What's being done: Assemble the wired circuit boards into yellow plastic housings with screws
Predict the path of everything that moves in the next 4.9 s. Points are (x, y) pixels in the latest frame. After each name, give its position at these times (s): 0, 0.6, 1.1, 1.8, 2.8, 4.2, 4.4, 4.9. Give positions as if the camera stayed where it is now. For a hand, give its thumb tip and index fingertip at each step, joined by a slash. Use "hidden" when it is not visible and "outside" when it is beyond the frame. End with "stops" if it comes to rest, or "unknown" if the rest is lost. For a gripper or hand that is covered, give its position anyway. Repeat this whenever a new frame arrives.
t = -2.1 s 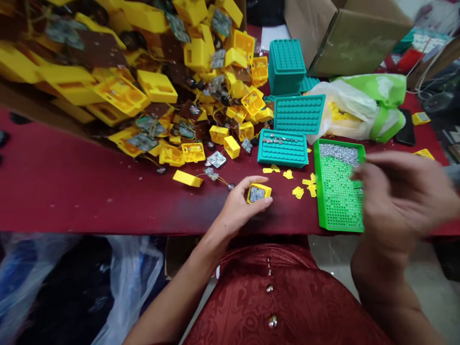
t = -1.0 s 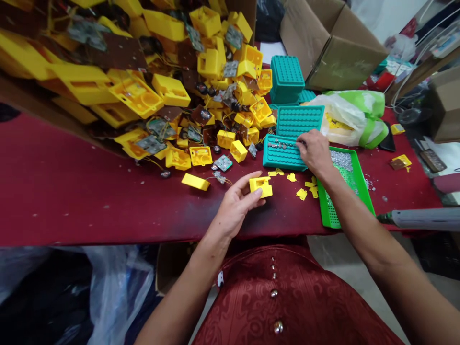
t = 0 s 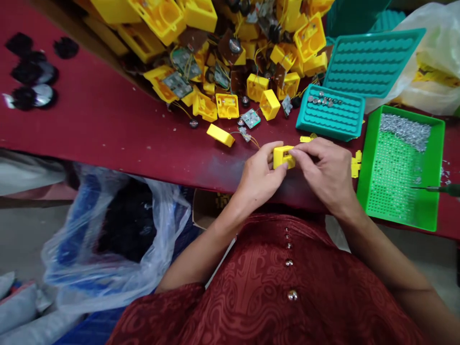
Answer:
yellow plastic housing: (283, 156) (289, 155) (291, 154) (282, 146) (291, 150) (312, 159) (309, 166) (299, 168)
silver button cell: (289, 152) (310, 154) hidden hidden hidden (306, 159) (302, 162) (293, 164)
silver button cell: hidden hidden hidden hidden (294, 149) (313, 158) (309, 161) (299, 163)
left hand: (287, 166)/(285, 145) (292, 161)/(290, 144) (296, 165)/(297, 143) (289, 143)/(280, 136) (292, 157)/(291, 138) (323, 165)/(309, 146) (318, 167)/(308, 153) (305, 171)/(302, 158)
right hand: (293, 149)/(286, 154) (306, 150)/(305, 151) (297, 156)/(297, 157) (347, 99)/(338, 103) (298, 150)/(298, 154) (312, 165)/(307, 163) (323, 160)/(318, 162) (310, 161)/(306, 165)

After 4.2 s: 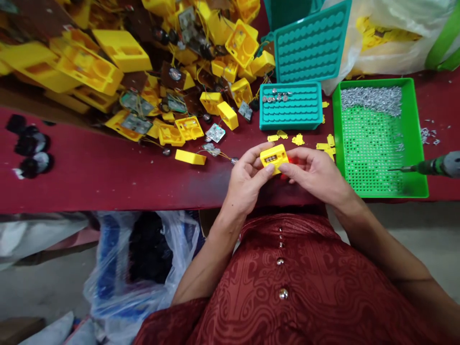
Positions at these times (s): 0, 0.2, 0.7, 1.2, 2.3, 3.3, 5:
yellow plastic housing: (274, 158) (274, 166) (265, 171) (256, 172) (259, 162) (268, 165) hidden
small yellow battery cover: hidden hidden hidden hidden (279, 149) (270, 158) hidden
silver button cell: (267, 160) (266, 163) (257, 168) (249, 169) (256, 158) hidden hidden
silver button cell: (274, 157) (272, 160) (263, 165) (254, 167) (260, 157) hidden hidden
left hand: (281, 163)/(271, 145) (279, 166)/(273, 152) (268, 173)/(268, 159) (258, 172)/(260, 158) (259, 165)/(255, 150) (269, 163)/(274, 155) unknown
right hand: (270, 166)/(275, 162) (287, 156)/(284, 159) (274, 160)/(272, 165) (269, 157)/(269, 161) (281, 150)/(277, 148) (272, 162)/(276, 161) unknown

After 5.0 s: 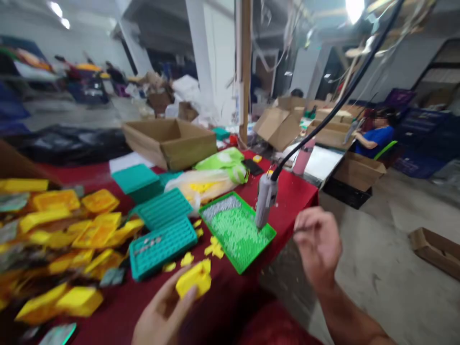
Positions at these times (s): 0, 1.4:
right hand: (284, 230)/(295, 223) (236, 208)/(233, 207)

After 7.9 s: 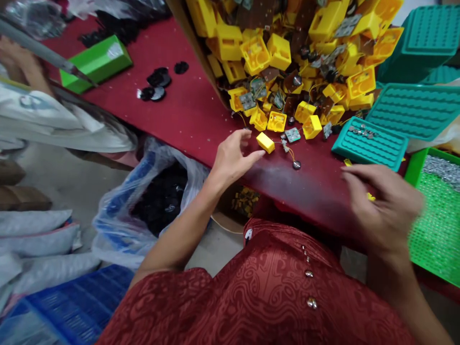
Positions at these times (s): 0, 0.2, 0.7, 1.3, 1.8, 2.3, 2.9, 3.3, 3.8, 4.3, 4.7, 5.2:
yellow plastic housing: (265, 142) (265, 141) (291, 170) (315, 169) (316, 175) (312, 181) (316, 169) (320, 185) (313, 201) (315, 204) (318, 202) (328, 200)
wired circuit board with buzzer: (285, 146) (286, 146) (308, 175) (338, 172) (341, 168) (334, 182) (341, 160) (332, 177) (327, 188) (327, 188) (328, 188) (336, 188)
left hand: (263, 153)/(254, 136) (274, 150)/(266, 134) (297, 162)/(298, 164) (325, 166)/(315, 170) (322, 161)/(323, 176) (315, 192)/(315, 162) (329, 172)/(318, 169) (330, 191)/(322, 185) (323, 213)/(311, 190) (323, 215)/(314, 192) (327, 213)/(313, 190) (344, 200)/(328, 198)
right hand: (332, 171)/(327, 171) (297, 166)/(298, 161) (338, 178)/(332, 174) (372, 162)/(362, 159) (373, 181)/(365, 180) (362, 193)/(355, 193) (374, 162)/(366, 160) (356, 191)/(349, 189) (349, 209)/(344, 204) (347, 209)/(342, 206) stops

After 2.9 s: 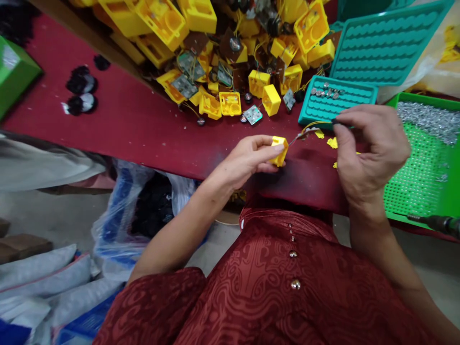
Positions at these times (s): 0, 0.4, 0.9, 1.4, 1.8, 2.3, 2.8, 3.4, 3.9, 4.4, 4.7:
yellow plastic housing: (279, 150) (289, 166) (287, 185) (290, 187) (291, 184) (297, 182) (291, 171) (291, 174) (286, 170) (289, 177) (307, 178)
wired circuit board with buzzer: (302, 135) (299, 155) (296, 168) (297, 168) (299, 167) (306, 166) (299, 155) (305, 161) (302, 152) (305, 158) (318, 158)
left hand: (292, 152)/(285, 149) (299, 171)/(294, 164) (297, 195)/(285, 172) (298, 196)/(288, 173) (301, 194)/(287, 172) (311, 180)/(301, 178) (300, 168)/(295, 162) (302, 170)/(298, 171) (302, 170)/(290, 163) (302, 174)/(299, 177) (310, 171)/(321, 172)
right hand: (337, 129)/(328, 128) (328, 164)/(321, 163) (325, 183)/(319, 180) (324, 183)/(318, 181) (323, 181)/(320, 179) (323, 181)/(321, 179) (327, 168)/(322, 170) (322, 169)/(317, 171) (328, 152)/(324, 150) (335, 148)/(333, 154) (331, 139)/(332, 142)

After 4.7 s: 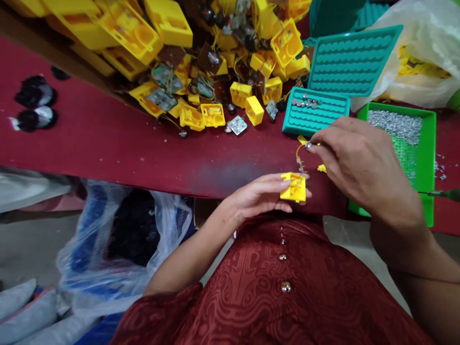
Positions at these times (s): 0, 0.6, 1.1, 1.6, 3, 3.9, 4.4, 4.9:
yellow plastic housing: (294, 187) (292, 171) (295, 173) (297, 175) (290, 191) (258, 172) (262, 181) (267, 182)
wired circuit board with buzzer: (302, 168) (298, 142) (303, 146) (306, 149) (316, 172) (269, 171) (263, 201) (268, 203)
left hand: (295, 182)/(306, 179) (302, 175)/(298, 154) (302, 185)/(301, 154) (303, 185)/(303, 157) (313, 202)/(303, 184) (269, 175)/(268, 156) (277, 178)/(277, 164) (280, 186)/(282, 166)
right hand: (312, 148)/(314, 150) (300, 171)/(295, 169) (304, 174)/(299, 174) (306, 178)/(301, 182) (314, 170)/(311, 171) (274, 171)/(275, 173) (271, 201)/(263, 209) (277, 203)/(271, 207)

